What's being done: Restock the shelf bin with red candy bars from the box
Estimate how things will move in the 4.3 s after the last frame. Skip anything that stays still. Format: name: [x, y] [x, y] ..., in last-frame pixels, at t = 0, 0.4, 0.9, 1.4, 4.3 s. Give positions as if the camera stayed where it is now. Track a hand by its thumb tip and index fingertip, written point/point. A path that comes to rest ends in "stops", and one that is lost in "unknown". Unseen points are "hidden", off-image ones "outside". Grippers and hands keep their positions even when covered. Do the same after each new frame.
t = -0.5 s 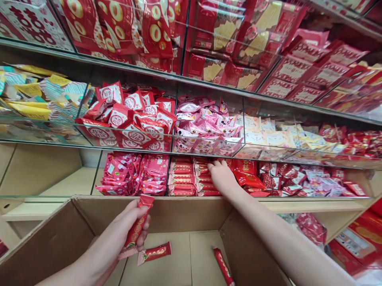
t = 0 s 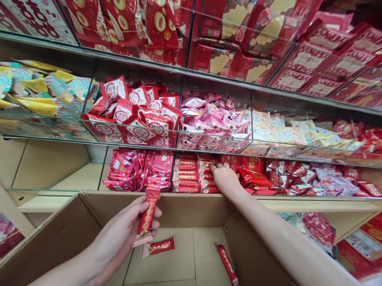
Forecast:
red candy bar with pink end: [147, 217] [153, 219] [169, 219] [170, 222] hidden
left hand: [152, 204]/[157, 205] [156, 206]/[162, 206] [168, 230]/[172, 217] [169, 228]/[170, 214] [169, 250]/[165, 246]
right hand: [218, 172]/[213, 168] [197, 180]/[194, 176] [182, 206]/[181, 211] [181, 228]/[176, 215] unknown

